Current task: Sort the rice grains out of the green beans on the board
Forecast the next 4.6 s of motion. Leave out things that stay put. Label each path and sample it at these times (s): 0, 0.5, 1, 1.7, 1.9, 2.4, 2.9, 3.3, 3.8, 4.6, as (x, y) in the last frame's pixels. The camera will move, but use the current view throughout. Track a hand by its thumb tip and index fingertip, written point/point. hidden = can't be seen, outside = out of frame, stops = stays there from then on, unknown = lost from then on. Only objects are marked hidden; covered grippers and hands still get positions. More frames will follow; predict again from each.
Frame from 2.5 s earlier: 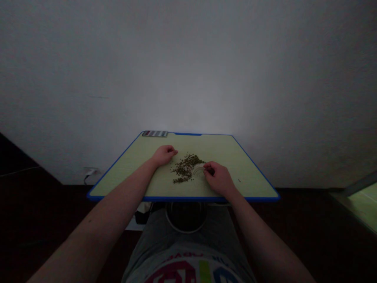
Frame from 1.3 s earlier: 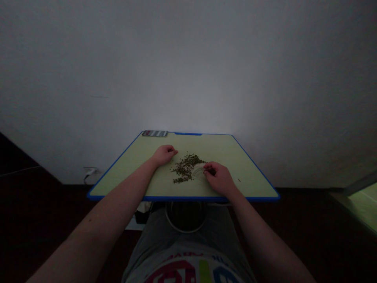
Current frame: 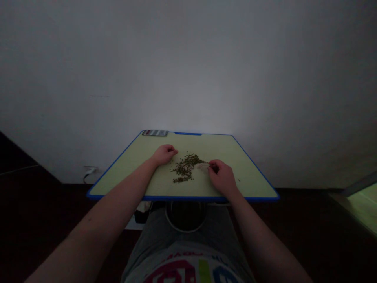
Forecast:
clear plastic scraper: (204, 166) (200, 171) (198, 171) (201, 168) (200, 169) stops
right hand: (211, 168)/(209, 164) (207, 173)/(204, 169) stops

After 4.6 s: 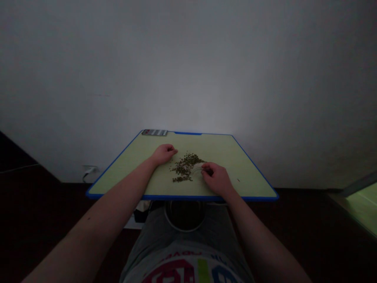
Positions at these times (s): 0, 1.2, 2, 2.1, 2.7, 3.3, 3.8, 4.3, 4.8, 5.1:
clear plastic scraper: (197, 170) (194, 184) (194, 184) (192, 185) (187, 185) (192, 176) (192, 186) (189, 177) (188, 186) (193, 187)
right hand: (204, 172)/(201, 168) (203, 184)/(199, 180) (203, 183)/(199, 179) (201, 184)/(197, 180) (195, 184)/(191, 180) (199, 176)/(195, 172) (200, 185)/(196, 180) (195, 177)/(192, 173) (196, 185)/(191, 181) (200, 185)/(197, 181)

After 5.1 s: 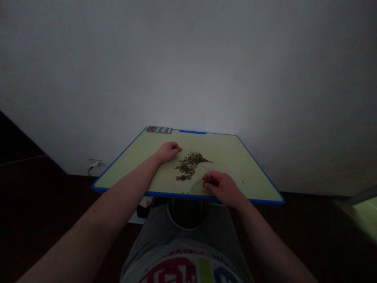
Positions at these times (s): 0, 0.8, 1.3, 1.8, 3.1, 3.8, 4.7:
clear plastic scraper: (199, 186) (189, 182) (200, 182) (188, 186) (204, 180) (202, 171) (196, 180)
right hand: (206, 185)/(203, 180) (197, 181)/(193, 177) (207, 182)/(204, 178) (196, 184)/(191, 180) (212, 187)/(206, 187) (206, 178)/(202, 178) (201, 188)/(196, 189)

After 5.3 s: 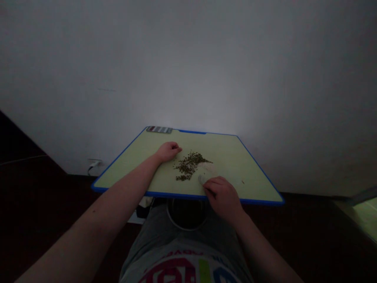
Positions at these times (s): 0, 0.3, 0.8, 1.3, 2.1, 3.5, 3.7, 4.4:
clear plastic scraper: (202, 181) (209, 174) (201, 176) (203, 178) (209, 176) (201, 171) (200, 175) (198, 181)
right hand: (207, 188)/(203, 189) (217, 181)/(213, 182) (206, 182)/(201, 183) (208, 186)/(204, 186) (212, 183)/(209, 184) (208, 176)/(204, 174) (208, 179)/(205, 178) (207, 185)/(203, 185)

